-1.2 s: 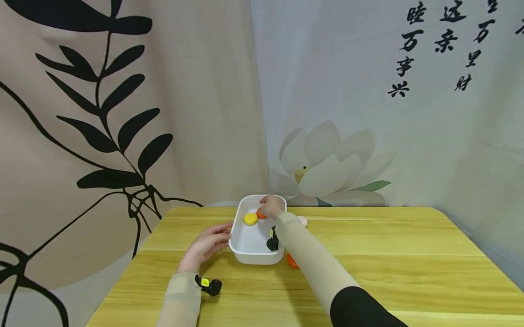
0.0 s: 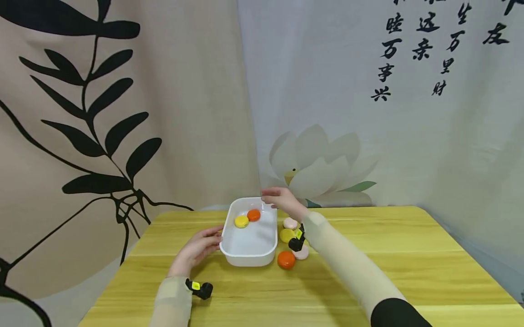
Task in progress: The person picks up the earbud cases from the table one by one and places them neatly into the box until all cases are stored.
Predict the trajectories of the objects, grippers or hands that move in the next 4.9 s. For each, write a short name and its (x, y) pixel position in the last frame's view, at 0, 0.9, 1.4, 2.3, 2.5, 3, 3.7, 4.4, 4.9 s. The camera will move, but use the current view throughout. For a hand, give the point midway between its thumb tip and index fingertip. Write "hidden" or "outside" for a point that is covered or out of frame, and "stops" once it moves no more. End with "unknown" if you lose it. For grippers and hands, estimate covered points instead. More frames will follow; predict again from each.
pale pink round earbud case: (301, 253) (301, 253) (301, 253) (300, 251) (300, 251) (300, 251) (301, 250) (299, 244) (300, 240)
right hand: (257, 195) (292, 226) (295, 238) (293, 247) (293, 248) (293, 250) (292, 249) (291, 244) (292, 239)

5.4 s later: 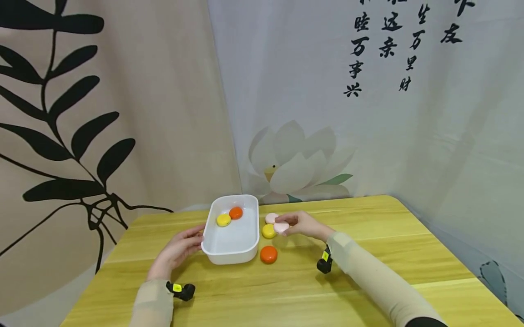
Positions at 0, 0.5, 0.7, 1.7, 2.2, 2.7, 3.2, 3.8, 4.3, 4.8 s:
pale pink round earbud case: (282, 227) (280, 220) (281, 218) (279, 210) (277, 207) (271, 203) (267, 198) (264, 196) (259, 194) (256, 192)
right hand: (274, 227) (274, 221) (274, 218) (272, 210) (270, 208) (263, 204) (260, 198) (257, 196) (252, 196) (249, 194)

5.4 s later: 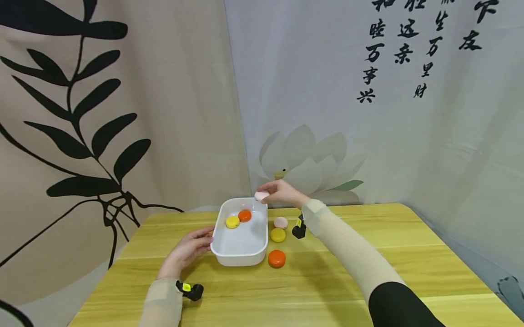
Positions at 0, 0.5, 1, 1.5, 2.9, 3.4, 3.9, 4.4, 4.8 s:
pale pink round earbud case: (262, 195) (259, 193) (255, 194) (253, 197) (253, 201) stops
right hand: (254, 196) (251, 194) (247, 195) (244, 197) (246, 201) (247, 203) (247, 202) (247, 204) (246, 206)

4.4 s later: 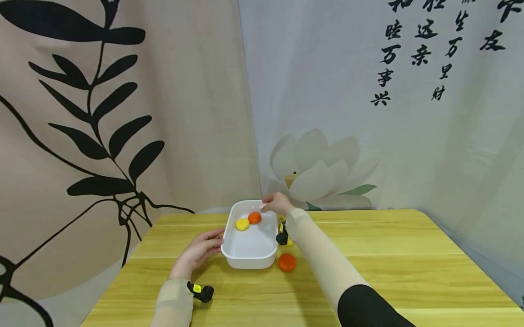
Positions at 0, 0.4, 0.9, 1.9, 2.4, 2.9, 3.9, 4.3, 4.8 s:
pale pink round earbud case: (264, 206) (265, 208) (264, 210) (267, 223) stops
right hand: (257, 206) (257, 208) (256, 210) (257, 209) (259, 200) (278, 197) (285, 215) (282, 217) (285, 220)

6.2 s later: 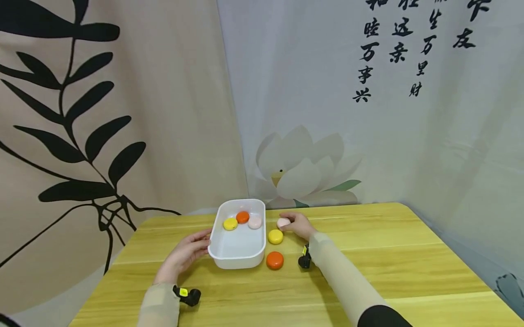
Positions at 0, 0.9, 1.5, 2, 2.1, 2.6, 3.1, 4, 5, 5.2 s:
pale pink round earbud case: (283, 223) (284, 223) (284, 221) (287, 216) (287, 215) (288, 210) (288, 205) (286, 196) (275, 196) (272, 196)
right hand: (275, 221) (275, 222) (275, 220) (279, 215) (279, 214) (280, 209) (281, 205) (278, 196) (266, 196) (264, 196)

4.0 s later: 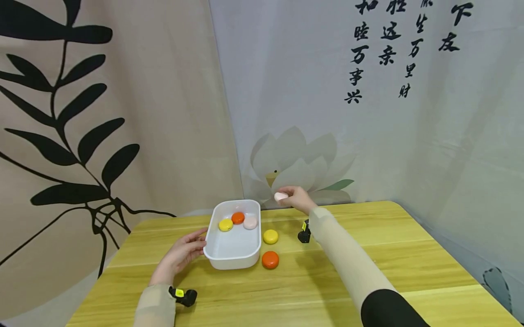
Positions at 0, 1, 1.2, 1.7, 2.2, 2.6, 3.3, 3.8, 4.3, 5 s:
pale pink round earbud case: (281, 196) (270, 196) (267, 196) (262, 196) (259, 194) (252, 196) (244, 196) (239, 198) (237, 201) (234, 205)
right hand: (273, 197) (261, 196) (259, 196) (254, 196) (250, 194) (243, 196) (235, 196) (230, 199) (228, 201) (226, 206)

